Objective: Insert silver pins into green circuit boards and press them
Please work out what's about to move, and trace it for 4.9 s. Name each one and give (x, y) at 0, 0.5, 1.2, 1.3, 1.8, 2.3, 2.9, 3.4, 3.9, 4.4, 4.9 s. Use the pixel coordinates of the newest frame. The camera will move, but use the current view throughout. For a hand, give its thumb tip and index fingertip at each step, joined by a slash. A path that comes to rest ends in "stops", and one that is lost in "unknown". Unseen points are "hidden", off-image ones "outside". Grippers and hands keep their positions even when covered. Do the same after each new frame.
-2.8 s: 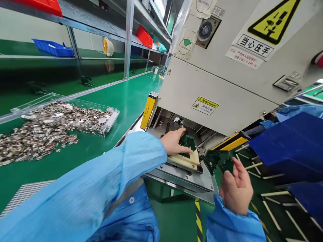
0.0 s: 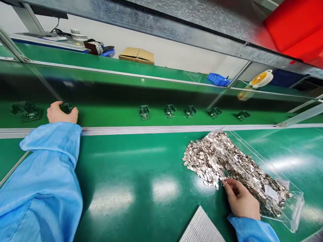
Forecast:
green circuit board: (67, 109) (136, 159) (153, 187) (156, 191) (203, 221) (203, 238) (203, 241) (199, 235) (198, 237) (198, 238) outside
small silver pin: hidden (228, 188) (246, 195) (246, 208) outside (217, 241) (217, 240) (213, 231) (212, 230) (211, 231) hidden
left hand: (80, 110)/(61, 102) (141, 156)/(137, 144) (153, 195)/(152, 164) (160, 197)/(155, 170) outside/(202, 203) outside/(206, 221) outside/(206, 224) outside/(203, 220) outside/(202, 222) outside/(203, 224) outside/(205, 235)
right hand: (225, 181)/(225, 183) (229, 191)/(228, 186) (246, 198)/(243, 198) (253, 210)/(245, 208) outside outside/(221, 237) outside/(218, 237) (206, 241)/(218, 233) outside/(214, 230) outside/(212, 237) outside

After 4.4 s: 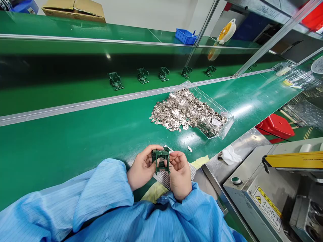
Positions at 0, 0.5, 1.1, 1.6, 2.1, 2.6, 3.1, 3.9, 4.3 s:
green circuit board: (161, 159) (162, 164) (170, 176) (186, 167) (186, 166) (184, 167) (186, 168) outside outside
left hand: (165, 163)/(163, 151) (167, 168)/(165, 156) (174, 182)/(173, 165) (191, 172)/(185, 157) (188, 170)/(185, 157) (185, 169)/(184, 156) (185, 171)/(186, 159) outside outside
right hand: (164, 161)/(171, 156) (166, 168)/(175, 166) (197, 188)/(193, 184) (190, 177)/(182, 179) (180, 185)/(180, 190) (194, 176)/(192, 174) (184, 168)/(186, 172) unknown

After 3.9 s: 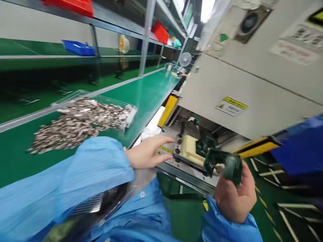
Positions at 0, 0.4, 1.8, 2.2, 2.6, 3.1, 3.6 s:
green circuit board: (206, 146) (205, 140) (128, 157) outside outside outside outside
green circuit board: (223, 165) (230, 155) hidden hidden hidden hidden hidden
crumpled white cloth: (150, 132) (150, 132) (150, 132) (150, 132) (116, 115) (52, 81) (48, 94)
left hand: (171, 159)/(176, 142) (213, 148)/(206, 129) (117, 172)/(124, 147) outside outside (15, 130)/(22, 124) (28, 133)/(31, 129)
right hand: (224, 179)/(237, 163) (231, 162)/(241, 149) unknown

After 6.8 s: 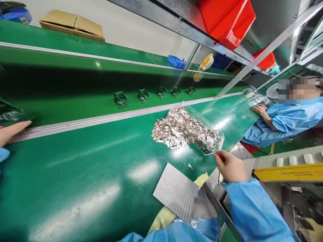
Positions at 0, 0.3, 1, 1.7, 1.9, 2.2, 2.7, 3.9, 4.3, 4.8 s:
green circuit board: (9, 113) (61, 132) (174, 172) (172, 181) (173, 183) (176, 186) (177, 188) (181, 209) (189, 181) (196, 179)
small silver pin: (190, 167) (190, 167) (188, 163) (182, 195) (186, 193) hidden hidden hidden hidden hidden
right hand: (215, 156)/(215, 158) (192, 166)/(192, 166) (188, 165)/(187, 164) (181, 198)/(178, 197) (186, 193)/(184, 192) (181, 191)/(180, 191) (178, 189)/(178, 193) (186, 210)/(189, 212) (200, 200)/(192, 201) (196, 202)/(188, 201)

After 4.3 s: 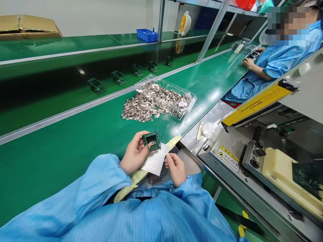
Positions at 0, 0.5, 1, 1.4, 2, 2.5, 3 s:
green circuit board: (306, 177) (306, 177) (306, 177) (306, 177) (306, 177) (306, 177) (317, 179)
green circuit board: (151, 141) (164, 140) (161, 136) (163, 138) (164, 138) (181, 163) outside
left hand: (153, 144)/(149, 135) (164, 143)/(163, 132) (163, 138)/(161, 130) (162, 140)/(162, 131) (161, 141)/(161, 132) (173, 161)/(178, 143) outside
right hand: (168, 155)/(166, 158) (168, 159)/(163, 160) (164, 167)/(166, 172) (172, 145)/(171, 144) (163, 138)/(167, 139) (189, 190)/(193, 154) outside

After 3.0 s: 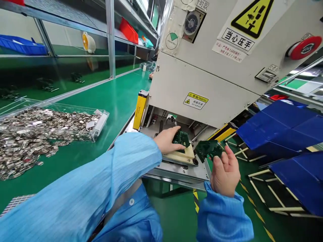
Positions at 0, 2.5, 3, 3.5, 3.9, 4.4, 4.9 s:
green circuit board: (181, 139) outside outside stops
right hand: (214, 154)/(225, 146) (44, 151)/(53, 150) unknown

